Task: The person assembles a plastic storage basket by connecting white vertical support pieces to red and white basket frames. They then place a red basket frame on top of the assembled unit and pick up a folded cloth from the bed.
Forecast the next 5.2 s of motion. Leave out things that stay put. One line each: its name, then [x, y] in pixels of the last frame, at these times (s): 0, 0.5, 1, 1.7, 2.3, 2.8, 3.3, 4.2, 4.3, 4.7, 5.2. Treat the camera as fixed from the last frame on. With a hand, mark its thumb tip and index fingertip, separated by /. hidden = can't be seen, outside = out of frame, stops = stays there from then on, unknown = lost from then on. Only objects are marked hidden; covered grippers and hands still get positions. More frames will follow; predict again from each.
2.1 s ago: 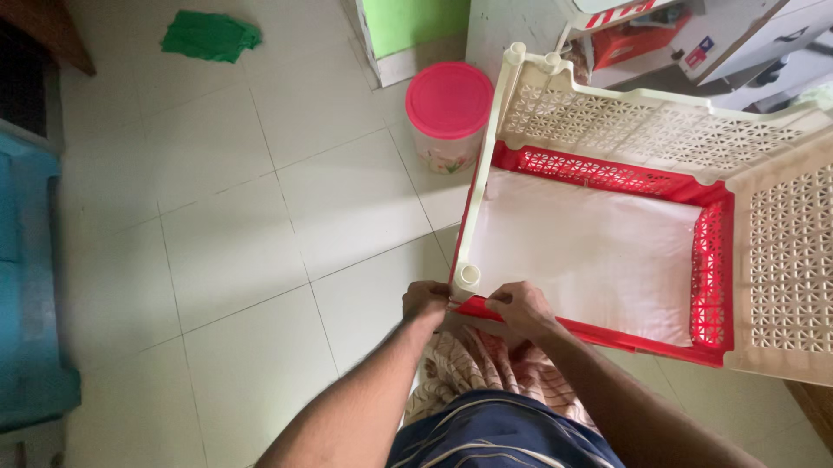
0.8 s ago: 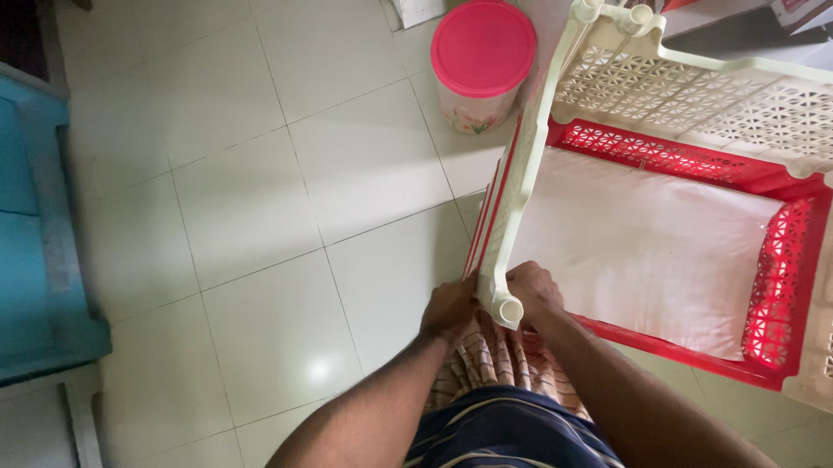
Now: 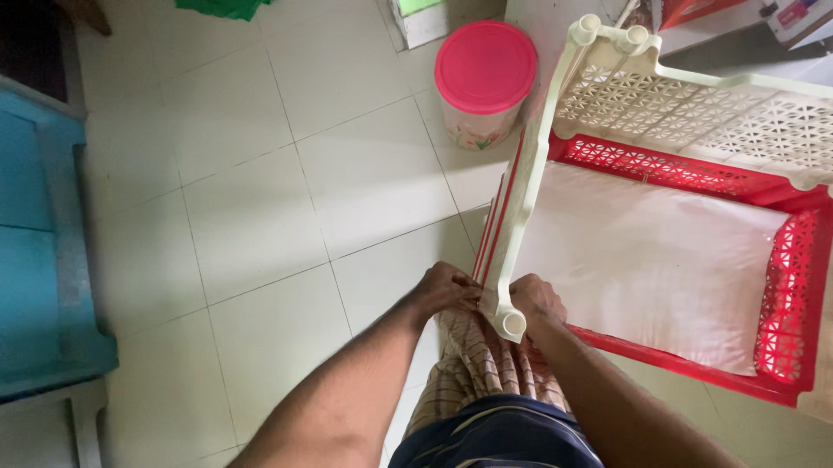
red and white plastic storage rack: [657, 244] [657, 236] [644, 230] [632, 220] [641, 222] [617, 209] [613, 221] [721, 321] [725, 327] [701, 332] [693, 303]
left hand: [481, 288]/[479, 289] [487, 303]/[495, 284] [503, 307]/[485, 298] [494, 295]/[478, 293] [490, 294]/[477, 288] [455, 290]/[454, 275] [430, 215]/[431, 250] [602, 456]/[578, 436] [642, 457]/[609, 449] [518, 334]/[520, 335] [472, 261]/[478, 260]
right hand: [498, 296]/[508, 292] [497, 296]/[505, 292] [497, 290]/[500, 288] [484, 281]/[494, 276] [480, 274]/[490, 272] [486, 283]/[489, 277] [451, 222]/[450, 237] [610, 453]/[620, 453] outside [621, 418]/[596, 373] [578, 295]/[571, 291]

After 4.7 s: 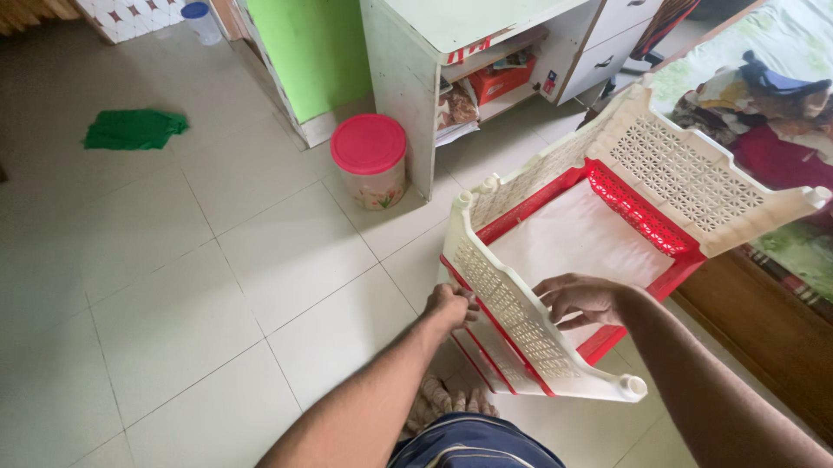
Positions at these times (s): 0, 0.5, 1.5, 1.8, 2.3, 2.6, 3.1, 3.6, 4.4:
red and white plastic storage rack: [579, 247] [573, 239] [554, 230] [552, 228] [539, 210] [546, 215] [546, 218] [544, 219] [545, 228]
left hand: [471, 296]/[472, 298] [421, 256]/[426, 255] [447, 261]/[438, 233] [439, 256]/[441, 235] [437, 171]/[456, 216] [455, 185]/[464, 218] [455, 190]/[468, 214] [462, 189]/[467, 224] [452, 217]/[448, 207]
right hand: [552, 316]/[529, 299] [503, 258]/[498, 260] [465, 249]/[472, 253] [451, 240]/[461, 247] [431, 231]/[446, 243] [441, 225]/[446, 235] [447, 234]/[449, 234] [441, 233]/[457, 242] [455, 247]/[459, 243]

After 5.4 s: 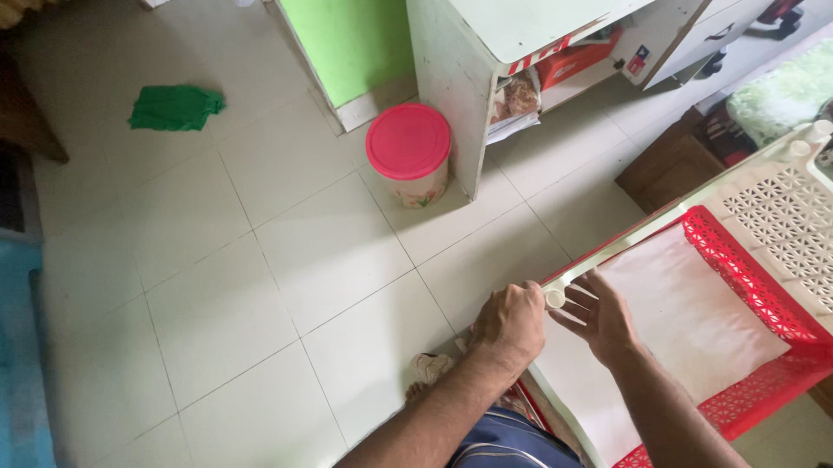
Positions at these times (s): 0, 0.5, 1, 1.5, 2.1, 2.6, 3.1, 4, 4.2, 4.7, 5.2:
red and white plastic storage rack: [670, 312] [679, 316] [678, 351] [642, 364] [661, 349] [675, 345] [670, 363] [674, 365] [677, 372] [718, 418] [755, 445]
left hand: [529, 306]/[527, 301] [534, 300]/[529, 294] [579, 374]/[598, 317] [552, 379]/[561, 377] [558, 372]/[558, 380] [557, 378]/[555, 385] [561, 385]/[557, 389] outside outside outside outside
right hand: [591, 272]/[565, 278] [571, 260]/[565, 276] [719, 393]/[675, 396] outside [638, 371]/[683, 371] [715, 395]/[780, 401] outside/[783, 450] outside outside outside outside

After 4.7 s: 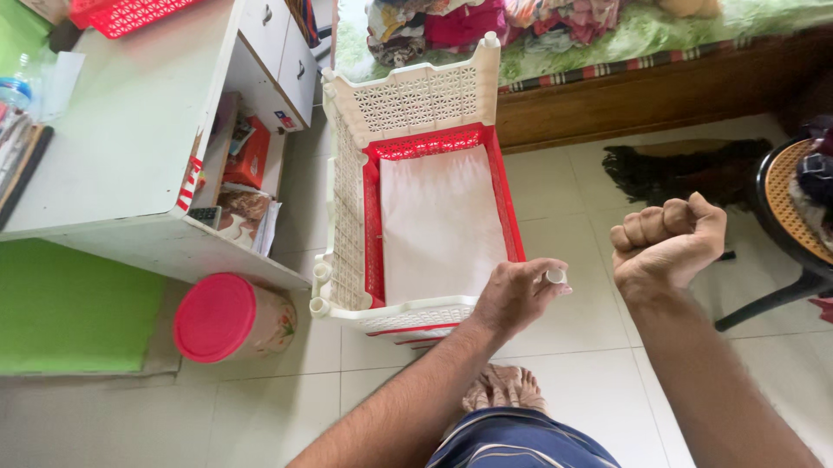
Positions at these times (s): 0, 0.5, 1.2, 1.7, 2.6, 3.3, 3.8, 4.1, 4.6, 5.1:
red and white plastic storage rack: [436, 221] [453, 212] [453, 215] [416, 223] [408, 221] [408, 225] [409, 224] [414, 223] [448, 218] [461, 228]
left hand: [568, 287]/[563, 269] [568, 283]/[563, 264] [572, 295]/[567, 272] [489, 276]/[483, 251] [368, 261]/[375, 260] [392, 329]/[406, 283] [397, 312]/[410, 283] [412, 315]/[418, 285] [497, 335]/[497, 297] [427, 247]/[424, 195]
right hand: [697, 201]/[685, 245] [604, 266]/[598, 285] [625, 267]/[622, 289] [644, 229]/[631, 262] [485, 276]/[492, 287] [402, 347]/[411, 318] [405, 339]/[417, 316] [423, 342]/[434, 318] [509, 351]/[523, 318] [488, 268]/[502, 241]

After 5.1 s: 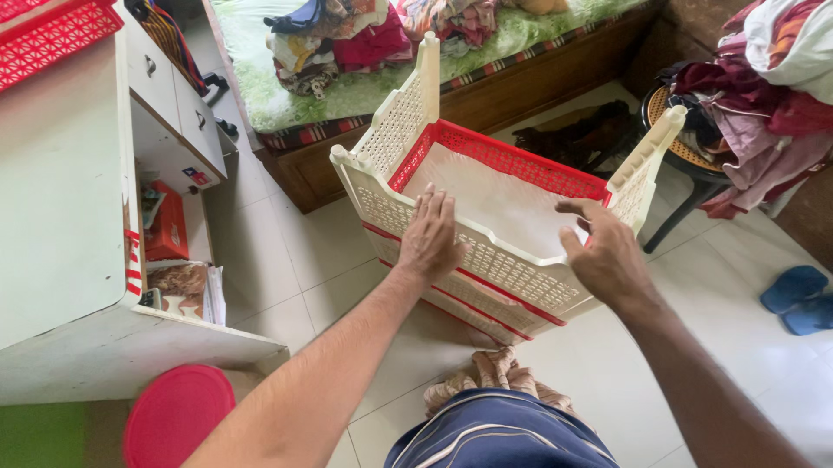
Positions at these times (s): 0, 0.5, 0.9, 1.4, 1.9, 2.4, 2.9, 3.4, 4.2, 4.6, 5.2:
red and white plastic storage rack: [495, 214] [502, 211] [495, 189] [481, 196] [480, 199] [471, 204] [471, 209] [466, 199] [468, 191] [465, 190] [452, 187]
left hand: [465, 244]/[447, 195] [436, 248]/[432, 194] [431, 226]/[428, 211] [419, 220]/[422, 222] [431, 217]/[431, 219] [426, 229]/[424, 226] [422, 227]/[423, 229] [406, 221]/[419, 203] [358, 165]/[362, 158] [360, 173]/[365, 163] [334, 154]/[350, 160]
right hand: [565, 232]/[561, 206] [473, 164]/[496, 134] [477, 162]/[485, 172] [524, 115]/[527, 156] [507, 145]/[503, 181] [480, 163]/[475, 187] [454, 177]/[491, 180] [444, 182]/[458, 197] [378, 178]/[388, 178] [376, 185]/[380, 182] [418, 189]/[429, 196]

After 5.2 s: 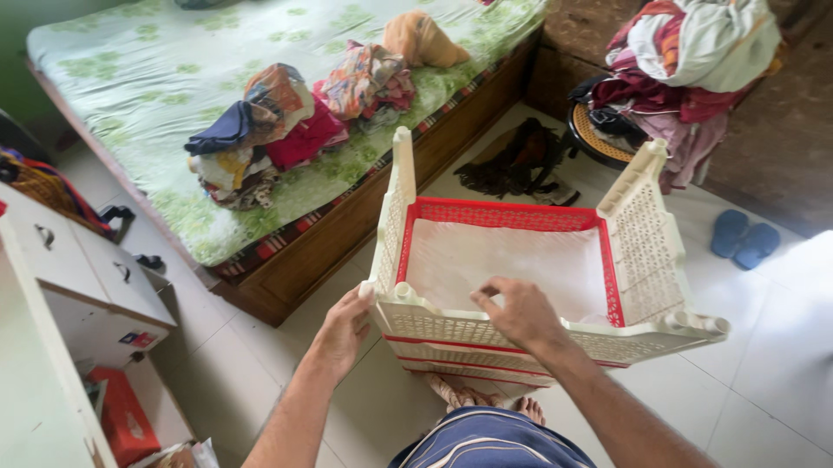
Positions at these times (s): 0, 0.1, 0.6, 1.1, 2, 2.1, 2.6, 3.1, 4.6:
red and white plastic storage rack: [505, 279] [502, 282] [505, 272] [515, 259] [528, 267] [528, 267] [528, 267] [528, 267] hidden
left hand: [368, 289]/[372, 282] [352, 272]/[366, 277] [395, 207]/[380, 224] [392, 223]/[379, 238] [381, 236]/[346, 233] [375, 239]/[336, 237] [288, 299]/[231, 303] [97, 415]/[54, 426] outside
right hand: [476, 296]/[482, 296] [508, 287]/[516, 286] [612, 267]/[681, 239] [635, 287]/[680, 239] [484, 240]/[495, 198] [462, 241]/[467, 200] [346, 285]/[331, 241] [196, 368]/[169, 324] [43, 222]/[48, 206]

